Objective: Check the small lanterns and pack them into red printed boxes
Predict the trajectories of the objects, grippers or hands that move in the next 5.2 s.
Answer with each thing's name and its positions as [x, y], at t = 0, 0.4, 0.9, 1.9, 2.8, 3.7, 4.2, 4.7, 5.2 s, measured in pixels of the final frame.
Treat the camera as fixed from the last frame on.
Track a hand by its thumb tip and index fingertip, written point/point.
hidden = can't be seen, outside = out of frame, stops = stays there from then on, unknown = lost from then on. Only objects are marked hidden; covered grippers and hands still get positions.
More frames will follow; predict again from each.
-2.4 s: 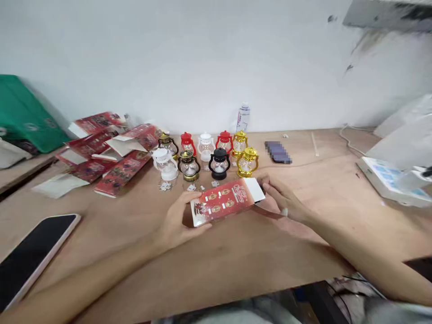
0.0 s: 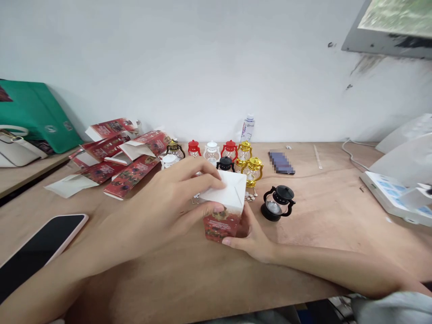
red printed box: [225, 209] [231, 216] [227, 215] [224, 212] [224, 212] [229, 199] [217, 194] stops
left hand: [217, 202]/[227, 195] [217, 211]/[236, 209] [229, 227]/[228, 202] [201, 221]/[212, 193] [200, 220]/[201, 202] [216, 210]/[224, 181] [213, 177]/[207, 165] [216, 181]/[215, 170] [204, 175]/[212, 171]
right hand: [224, 244]/[228, 205] [234, 268]/[226, 198] [221, 258]/[231, 206] [226, 237]/[239, 205] [232, 228]/[240, 199] [236, 230]/[230, 199] [238, 203]/[228, 192] [229, 211]/[233, 193] [228, 216]/[231, 193]

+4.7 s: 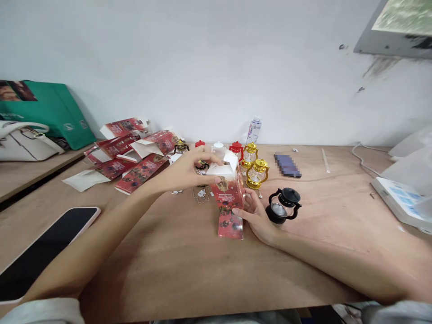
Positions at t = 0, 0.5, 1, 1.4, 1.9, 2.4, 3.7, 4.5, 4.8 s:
red printed box: [227, 192] [225, 192] [228, 188] [228, 189] [226, 191] [227, 190] [232, 187] [147, 115] [153, 130]
left hand: [222, 180]/[222, 169] [212, 174]/[219, 171] [215, 164]/[206, 154] [212, 161]/[216, 160] [216, 186]/[216, 168] [225, 182]/[221, 171] [236, 191]/[232, 181] [150, 109]/[138, 106] [160, 115]/[142, 109]
right hand: [234, 210]/[239, 193] [233, 215]/[236, 193] [237, 210]/[242, 191] [234, 210]/[242, 192] [233, 211]/[240, 193] [234, 211]/[239, 192] [238, 206]/[230, 209] [232, 209]/[229, 213] [233, 208]/[229, 213]

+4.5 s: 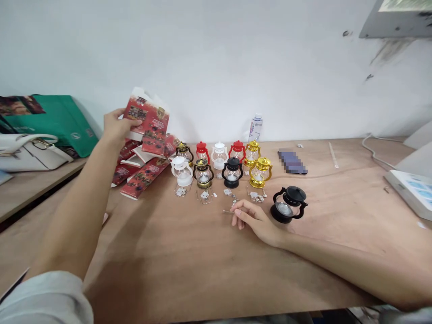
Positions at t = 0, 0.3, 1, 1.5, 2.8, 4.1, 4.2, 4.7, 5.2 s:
red printed box: [147, 120] [154, 134] stops
small black lantern: [288, 204] [288, 204] [288, 204] [263, 218] [222, 196] [233, 228] [237, 230] [236, 228] [231, 219]
wire lantern handle: hidden hidden hidden hidden [248, 189] [239, 227] [241, 226] [246, 213] [249, 196]
left hand: [150, 113]/[138, 112] [161, 118]/[143, 113] [202, 183]/[207, 178] [230, 240]/[239, 228] [219, 207]/[216, 207] [232, 234]/[230, 220] [230, 236]/[231, 222] [231, 246]/[231, 230] [236, 239]/[229, 224]
right hand: [235, 210]/[233, 214] [236, 209]/[233, 213] [296, 218]/[307, 209] [261, 209]/[259, 204] [249, 181]/[254, 195] [243, 212]/[249, 223] [237, 207]/[244, 216] [245, 202]/[253, 212] [250, 186]/[255, 199]

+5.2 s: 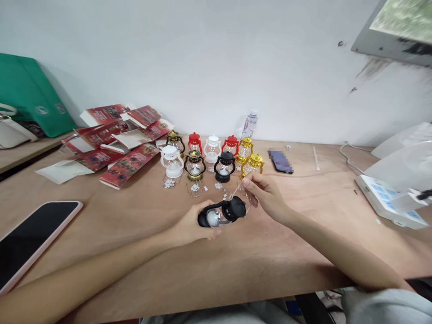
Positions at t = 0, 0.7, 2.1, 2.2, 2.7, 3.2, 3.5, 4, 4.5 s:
small black lantern: [221, 213] [210, 199] [206, 195] [206, 195] [206, 194] [209, 197] [221, 215] [228, 210] [218, 211]
wire lantern handle: [242, 191] [254, 179] [265, 188] stops
left hand: [225, 232]/[219, 218] [219, 216]/[214, 212] [216, 209]/[214, 208] [216, 209]/[214, 208] [216, 209]/[213, 208] [218, 210]/[213, 207] [227, 232]/[224, 205] [227, 238]/[223, 196] [215, 225]/[216, 211]
right hand: [244, 181]/[247, 194] [260, 165]/[253, 179] [264, 178]/[273, 175] [262, 176]/[268, 162] [247, 176]/[247, 165] [252, 173]/[270, 134] [230, 209]/[212, 215] [223, 235]/[219, 201] [234, 210]/[229, 206]

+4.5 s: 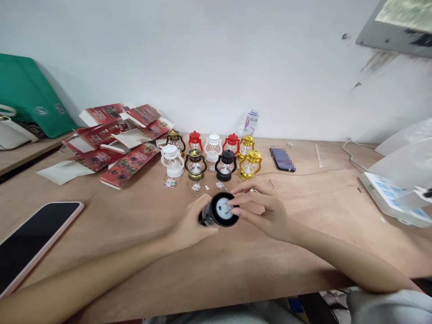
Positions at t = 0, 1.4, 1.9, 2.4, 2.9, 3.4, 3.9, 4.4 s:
left hand: [217, 225]/[218, 210] [217, 225]/[216, 220] [218, 225]/[217, 220] [220, 225]/[220, 217] [219, 225]/[221, 216] [220, 223]/[221, 215] [217, 226]/[219, 216] [220, 224]/[215, 205]
right hand: [236, 210]/[231, 206] [274, 180]/[272, 186] [274, 187]/[271, 190] [250, 183]/[249, 180] [238, 211]/[234, 213] [243, 214]/[234, 214] [240, 218]/[234, 217] [239, 206]/[237, 206]

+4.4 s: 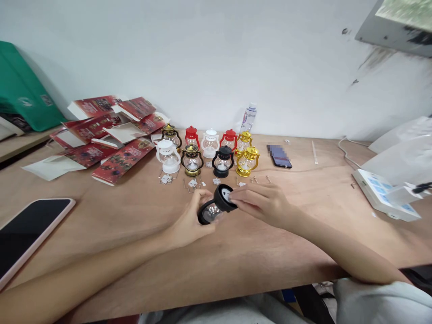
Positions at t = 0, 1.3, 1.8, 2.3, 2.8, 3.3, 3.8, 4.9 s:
small black lantern: [217, 205] [214, 217] [216, 211] [218, 212] [217, 210] stops
left hand: [217, 220]/[212, 201] [208, 190]/[213, 204] [206, 189]/[213, 202] [209, 191]/[213, 202] [208, 190]/[211, 199] [210, 191]/[210, 200] [211, 191]/[211, 201] [226, 224]/[224, 201]
right hand: [236, 202]/[233, 202] [237, 228]/[228, 230] [234, 227]/[230, 215] [235, 221]/[233, 216] [241, 208]/[235, 212] [239, 208]/[236, 213] [238, 210]/[238, 216] [226, 219]/[236, 208]

